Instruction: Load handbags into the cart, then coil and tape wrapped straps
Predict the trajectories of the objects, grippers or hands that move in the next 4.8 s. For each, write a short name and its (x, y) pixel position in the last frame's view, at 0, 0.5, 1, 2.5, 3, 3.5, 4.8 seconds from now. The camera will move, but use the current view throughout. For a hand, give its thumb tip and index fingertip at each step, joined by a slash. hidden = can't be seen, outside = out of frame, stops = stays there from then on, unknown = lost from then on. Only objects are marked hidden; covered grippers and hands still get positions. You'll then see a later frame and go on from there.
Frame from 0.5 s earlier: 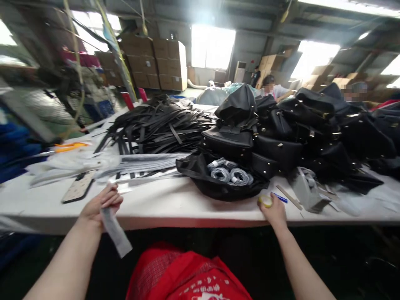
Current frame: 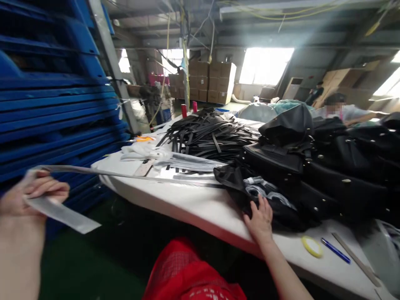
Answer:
plastic-wrapped strap: (159, 203) (134, 236) (97, 287) (136, 204) (133, 222) (101, 240) (123, 208)
right hand: (247, 213)/(250, 204) (137, 236)/(134, 209) (130, 240)/(118, 237) (134, 219)/(133, 201) (129, 228)/(131, 227) (92, 284)/outside (132, 243)/(128, 258)

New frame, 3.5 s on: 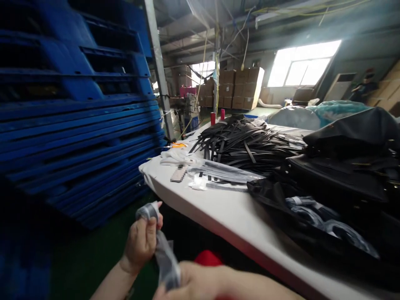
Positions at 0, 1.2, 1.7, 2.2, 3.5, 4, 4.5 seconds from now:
plastic-wrapped strap: (159, 242) (174, 214) (225, 243) (275, 259) outside outside outside
left hand: (162, 221)/(164, 221) (170, 191)/(177, 196) (229, 218)/(233, 248) (270, 235)/(273, 239) outside unknown
right hand: (159, 287)/outside (186, 252)/(180, 265) (236, 233)/(234, 239) (279, 263)/(271, 259) outside outside outside

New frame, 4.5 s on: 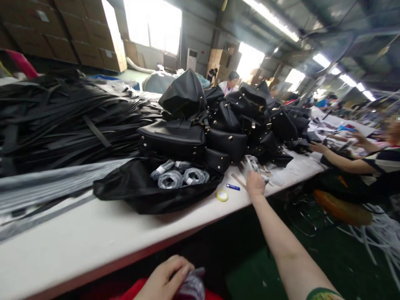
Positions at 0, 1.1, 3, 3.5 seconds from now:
plastic-wrapped strap: (191, 286) outside hidden hidden
left hand: (190, 268)/(190, 280) (186, 280)/(193, 280) unknown
right hand: (249, 174)/(247, 175) (186, 277)/(194, 278) (269, 183)/(272, 175) (264, 174)/(261, 177)

